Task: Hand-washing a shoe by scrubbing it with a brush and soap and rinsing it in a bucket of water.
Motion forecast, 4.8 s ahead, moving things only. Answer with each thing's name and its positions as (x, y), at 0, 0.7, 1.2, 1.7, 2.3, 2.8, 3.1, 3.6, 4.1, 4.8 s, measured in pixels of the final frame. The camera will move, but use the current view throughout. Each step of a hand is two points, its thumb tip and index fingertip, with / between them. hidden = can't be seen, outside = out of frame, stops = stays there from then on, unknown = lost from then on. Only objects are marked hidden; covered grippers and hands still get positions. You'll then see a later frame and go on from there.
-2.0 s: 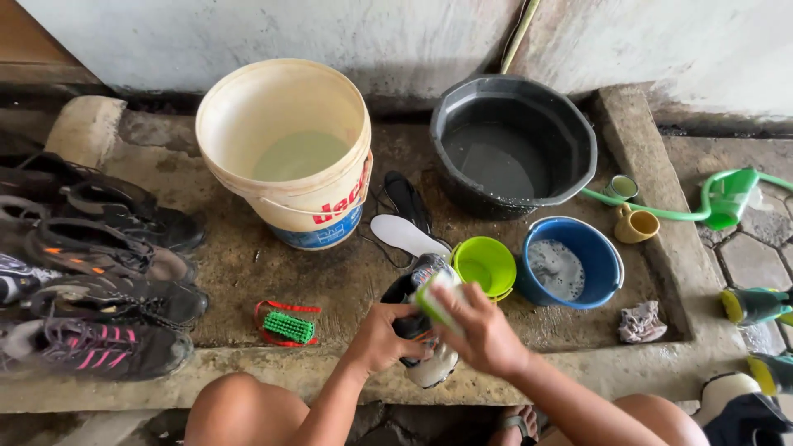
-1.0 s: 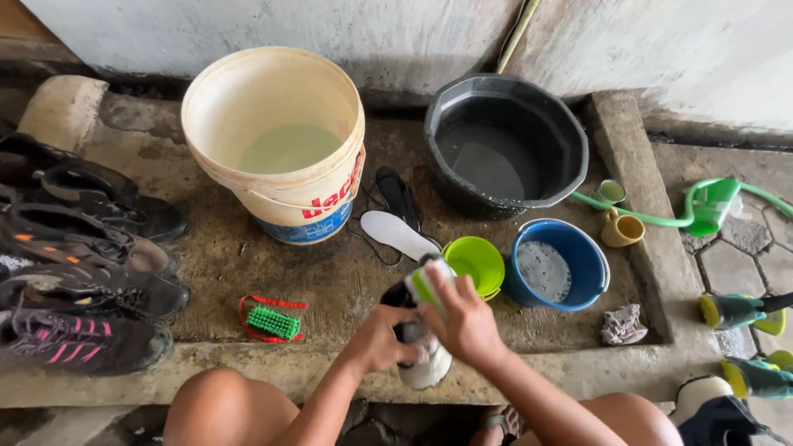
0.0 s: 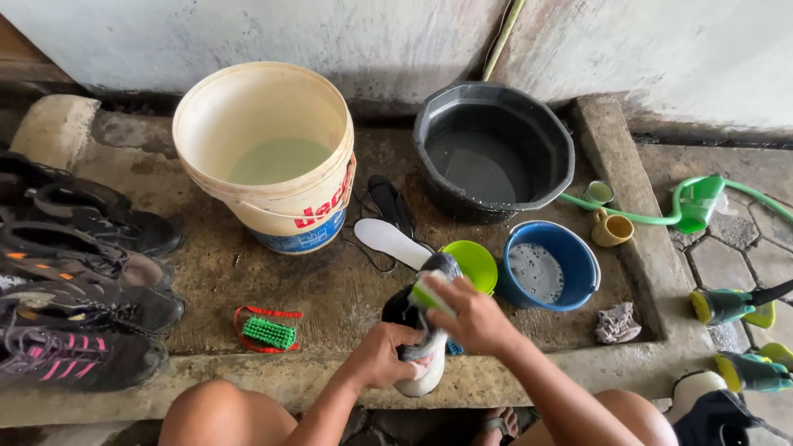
navy sneaker with white sole: (419, 325) (407, 311) (382, 296) (391, 291) (390, 298) (384, 290) (394, 294) (387, 287) (392, 289) (409, 302)
lime green scrub brush with white bristles: (432, 294) (436, 286) (416, 304) (403, 323) (448, 275) (436, 277) (442, 280) (416, 314) (402, 321) (434, 263)
left hand: (418, 368)/(434, 348) (422, 353)/(426, 315) (412, 327)/(398, 298) (400, 310)/(405, 306) (414, 324)/(407, 287) (394, 306)/(388, 279) (390, 301)/(389, 290) (381, 298)/(383, 287) (388, 300)/(393, 293) (430, 331)/(408, 292)
right hand: (431, 308)/(425, 273) (428, 303)/(433, 269) (412, 324)/(412, 284) (402, 343)/(396, 306) (449, 299)/(432, 277) (427, 306)/(429, 276) (426, 301)/(432, 274) (413, 324)/(415, 295) (397, 336)/(403, 312) (419, 285)/(418, 255)

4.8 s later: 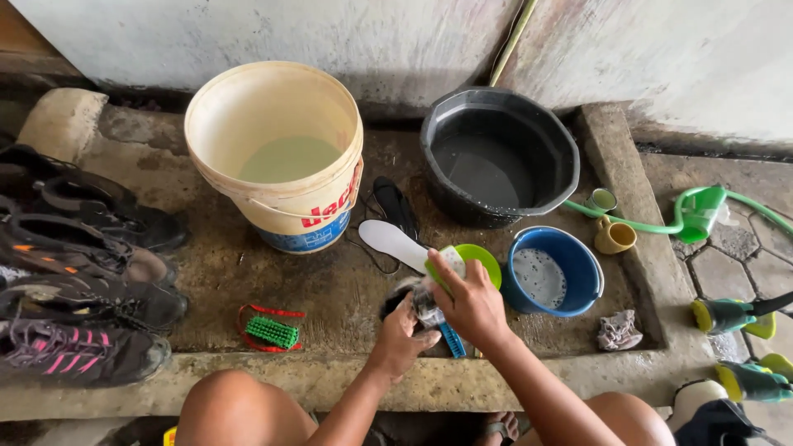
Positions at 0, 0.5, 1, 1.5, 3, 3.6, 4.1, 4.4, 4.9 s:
navy sneaker with white sole: (419, 305) (440, 324) (444, 342) (441, 365) (421, 318) (422, 327) (427, 314) (411, 309) (406, 304)
lime green scrub brush with white bristles: (445, 266) (456, 281) (456, 286) (428, 333) (424, 322) (474, 292) (476, 278) (439, 298) (432, 300)
left hand: (439, 333)/(418, 295) (442, 338)/(446, 310) (448, 343)/(450, 324) (442, 344)/(444, 336) (437, 337)/(437, 322) (436, 335)/(430, 307) (424, 321)/(413, 303) (413, 313)/(400, 313) (409, 305)/(432, 312)
right hand: (430, 288)/(429, 258) (459, 301)/(449, 265) (460, 311)/(447, 278) (438, 349)/(419, 334) (432, 339)/(412, 323) (473, 311)/(453, 294) (478, 301)/(466, 277) (435, 318)/(428, 294) (424, 323)/(431, 292)

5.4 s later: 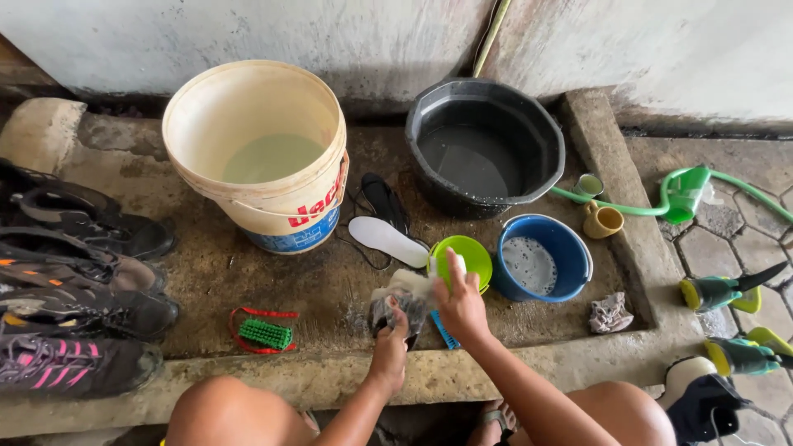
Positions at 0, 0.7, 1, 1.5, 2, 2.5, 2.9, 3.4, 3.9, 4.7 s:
navy sneaker with white sole: (401, 305) (384, 283) (379, 272) (382, 272) (360, 285) (368, 284) (369, 284) (370, 297) (377, 301) (389, 282)
lime green scrub brush with white bristles: (449, 270) (417, 288) (405, 308) (415, 294) (458, 266) (407, 288) (405, 306) (442, 271) (451, 262) (532, 272)
left hand: (399, 305)/(412, 306) (387, 292)/(397, 291) (366, 283)/(381, 275) (360, 283)/(379, 274) (355, 278)/(365, 265) (358, 284)/(385, 288) (357, 285)/(386, 294) (372, 292)/(399, 307) (407, 305)/(410, 297) (401, 280)/(400, 287)
right hand: (432, 283)/(446, 254) (407, 299)/(422, 265) (398, 320)/(411, 285) (405, 305)/(418, 272) (462, 261)/(471, 238) (401, 306)/(405, 275) (399, 324)/(402, 292) (427, 291)/(431, 257) (437, 288)/(437, 252) (533, 274)/(540, 256)

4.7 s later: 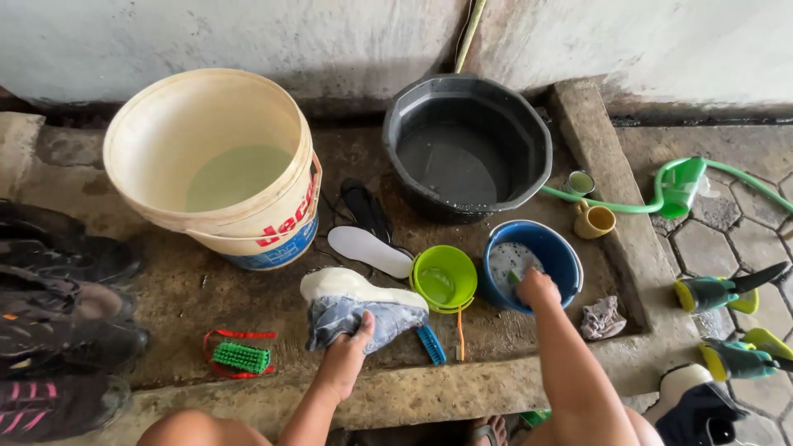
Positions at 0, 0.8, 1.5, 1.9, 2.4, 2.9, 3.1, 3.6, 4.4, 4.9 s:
lime green scrub brush with white bristles: (518, 280) (417, 283) (415, 299) (402, 314) (428, 295) (416, 299) (407, 327) (442, 293) (406, 341) (366, 344)
left hand: (370, 310)/(374, 312) (384, 327)/(400, 311) (324, 312)/(361, 299) (333, 315)/(372, 301) (336, 317)/(380, 304) (367, 321)/(387, 308) (351, 322)/(389, 310) (351, 318)/(383, 314) (384, 341)/(360, 370) (412, 361)/(406, 343)
right hand: (519, 283)/(526, 262) (404, 304)/(410, 260) (404, 326)/(408, 287) (398, 333)/(401, 296) (419, 318)/(429, 275) (408, 319)/(415, 277) (406, 344)/(404, 299) (432, 305)/(440, 273) (419, 341)/(400, 312) (358, 370)/(365, 315)

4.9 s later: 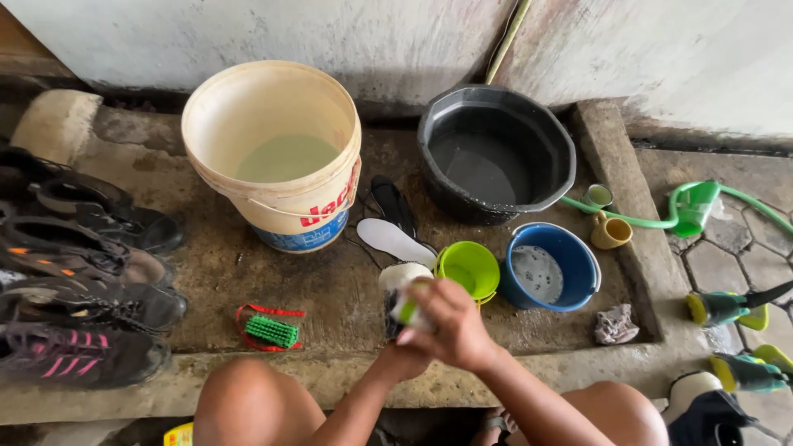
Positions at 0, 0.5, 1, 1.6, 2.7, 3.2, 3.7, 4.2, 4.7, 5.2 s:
navy sneaker with white sole: (403, 295) (413, 298) (406, 306) (407, 300) (404, 296) (389, 291) (386, 282) (400, 285) (433, 291) (433, 297)
lime green scrub brush with white bristles: (415, 310) (420, 330) (439, 292) (468, 275) (485, 302) (475, 286) (472, 300) (477, 331) (512, 304) (413, 310)
left hand: (442, 343)/(434, 329) (447, 329)/(449, 303) (438, 325)/(429, 316) (434, 327)/(428, 306) (415, 321)/(412, 304) (389, 337)/(389, 297) (375, 320)/(373, 294) (371, 324)/(343, 288) (405, 338)/(381, 267) (423, 334)/(401, 281)
right hand: (407, 333)/(415, 284) (409, 362)/(408, 314) (426, 323)/(425, 278) (454, 303)/(457, 265) (491, 272)/(477, 280) (478, 274)/(457, 266) (487, 272)/(472, 274) (460, 305)/(450, 302) (506, 261)/(500, 252) (417, 329)/(420, 289)

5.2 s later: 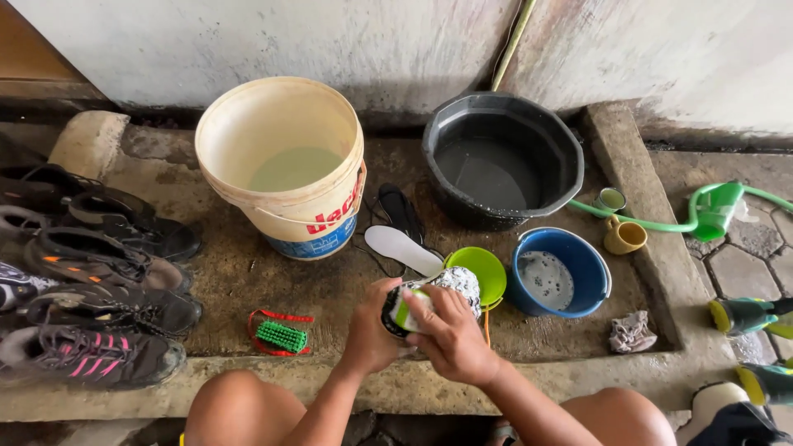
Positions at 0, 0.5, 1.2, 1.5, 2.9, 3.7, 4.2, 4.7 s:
navy sneaker with white sole: (431, 297) (443, 303) (431, 287) (424, 288) (427, 291) (421, 306) (425, 317) (416, 320)
lime green scrub brush with white bristles: (410, 310) (413, 316) (415, 321) (425, 315) (428, 315) (437, 307) (444, 296) (423, 313)
left hand: (422, 334)/(400, 282) (429, 329)/(413, 289) (430, 319)/(400, 282) (431, 324)/(397, 282) (435, 334)/(399, 284) (429, 339)/(401, 288) (434, 347)/(415, 292) (434, 338)/(418, 293)
right hand: (415, 329)/(416, 289) (415, 340)/(406, 310) (418, 337)/(403, 319) (425, 333)/(411, 314) (426, 334)/(413, 310) (432, 330)/(420, 310) (435, 320)/(424, 298) (424, 331)/(405, 314)

